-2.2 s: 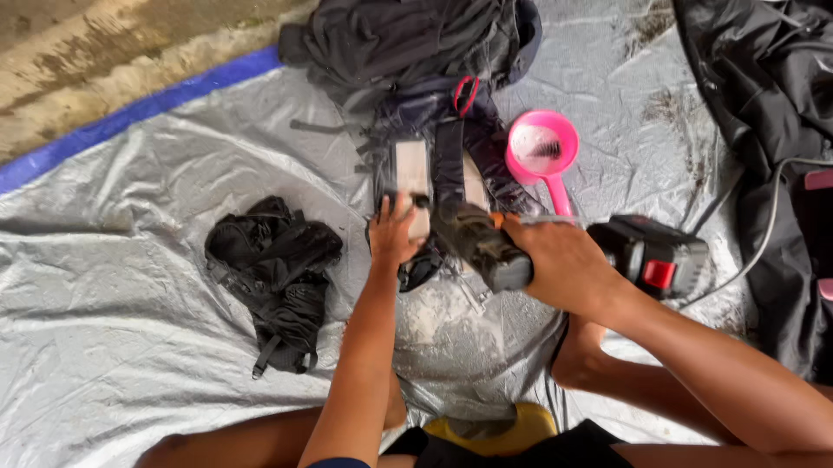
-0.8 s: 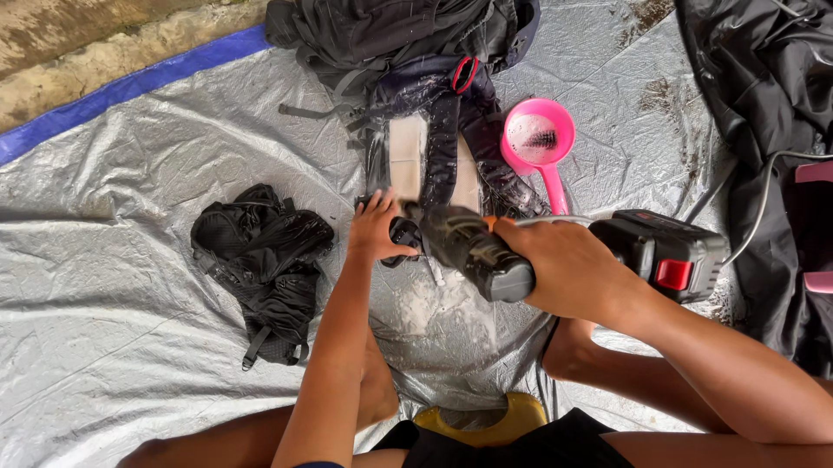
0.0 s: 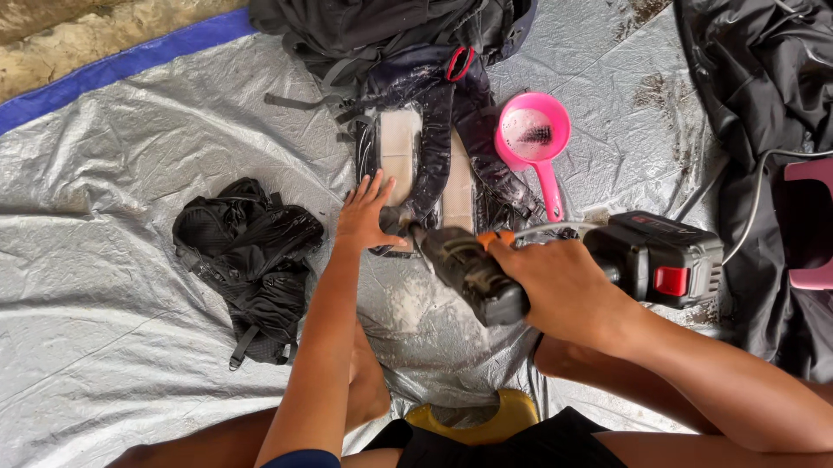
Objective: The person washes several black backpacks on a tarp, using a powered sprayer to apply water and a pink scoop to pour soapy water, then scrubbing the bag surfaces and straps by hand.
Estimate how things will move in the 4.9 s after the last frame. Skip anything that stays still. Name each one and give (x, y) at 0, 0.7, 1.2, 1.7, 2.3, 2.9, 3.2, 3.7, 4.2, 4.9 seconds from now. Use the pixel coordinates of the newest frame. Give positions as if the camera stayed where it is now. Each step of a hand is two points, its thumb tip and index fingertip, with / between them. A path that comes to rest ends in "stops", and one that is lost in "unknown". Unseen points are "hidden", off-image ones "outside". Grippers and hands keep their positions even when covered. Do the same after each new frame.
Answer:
black cordless power sprayer: (492, 282) (493, 219) (494, 209) (502, 238) (520, 252) (508, 256) (523, 292) (546, 285) (522, 256) (524, 217)
left hand: (404, 244)/(395, 178) (406, 244)/(395, 178) (408, 244)/(398, 185) (412, 247)/(403, 189) (406, 233)/(403, 189) (407, 234)/(402, 188) (406, 234)/(400, 189) (413, 230)/(443, 178) stops
right hand: (532, 295)/(499, 257) (529, 242)/(504, 195) (528, 233)/(506, 187) (543, 261)/(512, 214) (562, 273)/(534, 232) (548, 276)/(522, 234) (563, 313)/(531, 264) (583, 303)/(554, 265) (562, 274)/(542, 236) (565, 243)/(546, 197)

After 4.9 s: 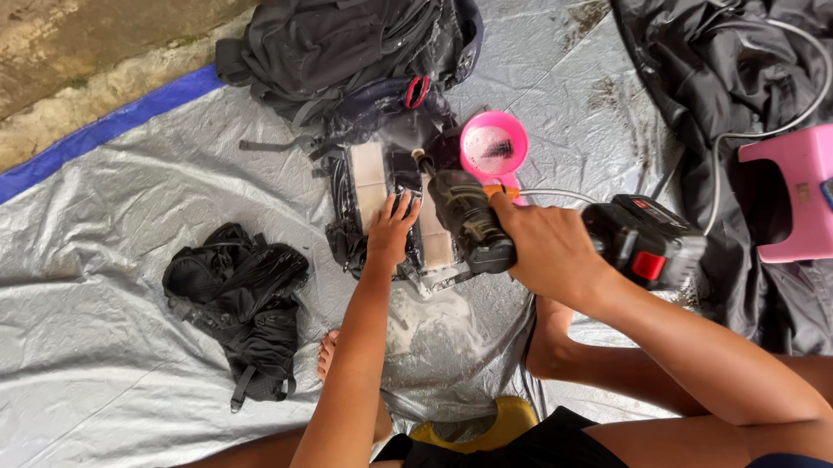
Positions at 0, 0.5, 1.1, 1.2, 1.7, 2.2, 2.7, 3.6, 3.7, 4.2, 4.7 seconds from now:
black cordless power sprayer: (484, 234) (472, 241) (467, 240) (467, 242) (471, 239) (485, 230) (506, 209) (507, 208) (505, 206) (508, 208) (499, 208)
left hand: (393, 248)/(419, 201) (396, 248)/(418, 205) (395, 247)/(416, 209) (396, 247)/(416, 210) (397, 250)/(418, 205) (421, 247)/(431, 201) (441, 220)/(436, 207) (395, 168)/(392, 174) (401, 171)/(384, 168) (436, 210)/(424, 210) (416, 230)/(414, 196)
right hand: (524, 254)/(502, 213) (510, 257)/(487, 228) (506, 254)/(483, 226) (506, 254)/(482, 224) (509, 251)/(484, 220) (521, 247)/(502, 217) (533, 242)/(520, 194) (540, 243)/(522, 201) (538, 239)/(519, 201) stops

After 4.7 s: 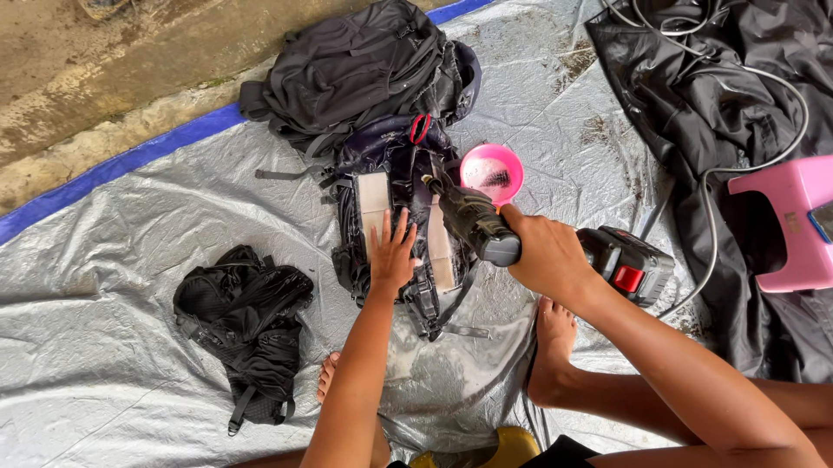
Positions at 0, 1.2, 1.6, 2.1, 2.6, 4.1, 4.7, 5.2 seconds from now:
black cordless power sprayer: (491, 233) (488, 231) (498, 228) (495, 230) (496, 228) (502, 251) (503, 265) (499, 268)
left hand: (416, 258)/(414, 225) (427, 279)/(435, 216) (426, 282)/(422, 226) (425, 289)/(424, 231) (425, 287)/(424, 231) (415, 236)/(407, 213) (415, 250)/(403, 214) (432, 266)/(416, 237)
right hand: (526, 260)/(508, 231) (517, 260)/(501, 225) (530, 258)/(512, 223) (527, 259)/(509, 228) (528, 256)/(510, 224) (539, 272)/(513, 240) (542, 282)/(515, 255) (540, 287)/(513, 255)

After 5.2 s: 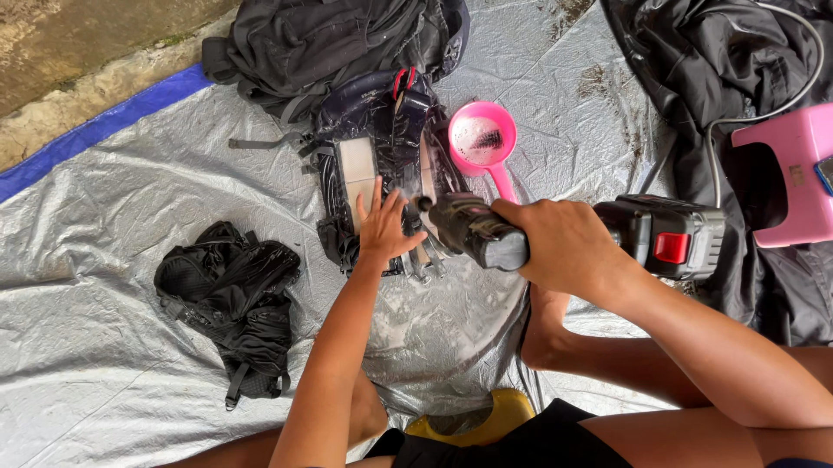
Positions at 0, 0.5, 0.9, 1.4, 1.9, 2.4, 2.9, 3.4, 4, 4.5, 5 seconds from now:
black cordless power sprayer: (492, 238) (484, 244) (489, 241) (496, 240) (505, 242) (504, 218) (499, 220) (470, 242) (431, 249) (451, 209) (462, 209)
left hand: (424, 234)/(405, 205) (399, 244)/(401, 206) (405, 231)/(418, 214) (410, 210)/(408, 185) (412, 212)/(393, 175) (413, 228)/(418, 199) (431, 263)/(419, 209) (413, 254)/(400, 209) (410, 269)/(396, 223) (428, 277)/(407, 234) (431, 266)/(411, 232)
right hand: (536, 256)/(507, 223) (528, 264)/(495, 233) (531, 258)/(497, 222) (537, 255)/(511, 228) (541, 257)/(516, 229) (543, 237)/(519, 205) (537, 238)/(509, 205) (509, 257)/(471, 217) (466, 257)/(428, 227) (486, 223)/(458, 184) (494, 221)/(470, 191)

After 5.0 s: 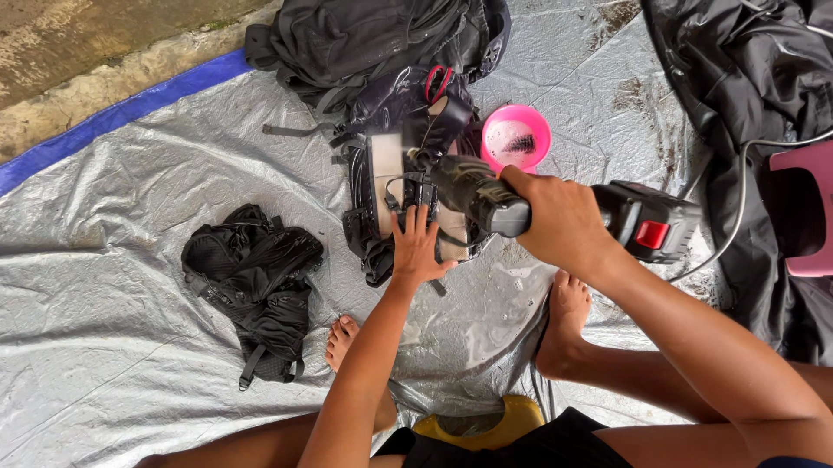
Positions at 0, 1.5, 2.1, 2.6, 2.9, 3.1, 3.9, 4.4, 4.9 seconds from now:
black cordless power sprayer: (497, 205) (531, 162) (514, 182) (498, 200) (482, 218) (478, 249) (501, 219) (503, 223) (494, 231)
black backpack with beige back pads: (415, 175) (446, 173) (441, 192) (417, 215) (397, 213) (387, 206) (401, 196) (419, 198) (419, 198)
left hand: (452, 264)/(435, 229) (441, 177)/(450, 159) (423, 193)/(399, 170) (370, 216)/(367, 216) (457, 257)/(414, 209) (434, 251)/(401, 204) (495, 180)/(479, 159) (438, 248)/(418, 189) (407, 276)/(383, 219)
right hand: (528, 220)/(507, 189) (558, 193)/(529, 139) (551, 210)/(516, 157) (534, 223)/(503, 180) (521, 240)/(488, 188) (518, 270)/(476, 214) (538, 245)/(501, 191) (541, 251)/(503, 200) (523, 252)/(487, 202)

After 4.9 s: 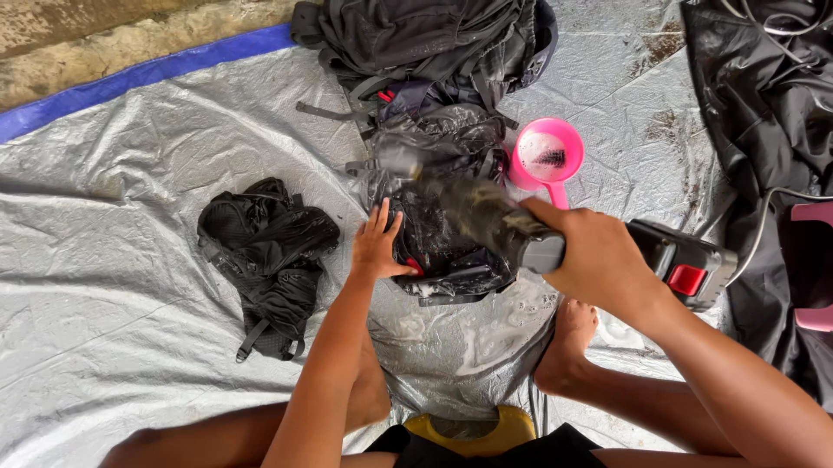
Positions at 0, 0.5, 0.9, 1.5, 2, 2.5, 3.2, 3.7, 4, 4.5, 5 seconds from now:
black cordless power sprayer: (523, 238) (522, 242) (520, 272) (532, 287) (541, 270) (555, 249) (549, 227) (556, 234) (547, 240) (552, 250) (561, 235)
left hand: (417, 273)/(401, 213) (411, 265)/(396, 209) (399, 274)/(393, 214) (413, 263)/(413, 230) (445, 244)/(433, 197) (418, 243)/(413, 186) (469, 248)/(451, 207) (464, 254)/(445, 208) (468, 255)/(444, 208) (461, 261)/(443, 213) (463, 255)/(444, 203)
right hand: (551, 262)/(521, 209) (547, 265)/(511, 218) (555, 285)/(513, 247) (569, 304)/(527, 269) (574, 279)/(535, 250) (590, 269)/(557, 226) (588, 252)/(551, 201) (563, 264)/(552, 215) (571, 270)/(545, 220) (586, 280)/(550, 225) (595, 270)/(570, 215)

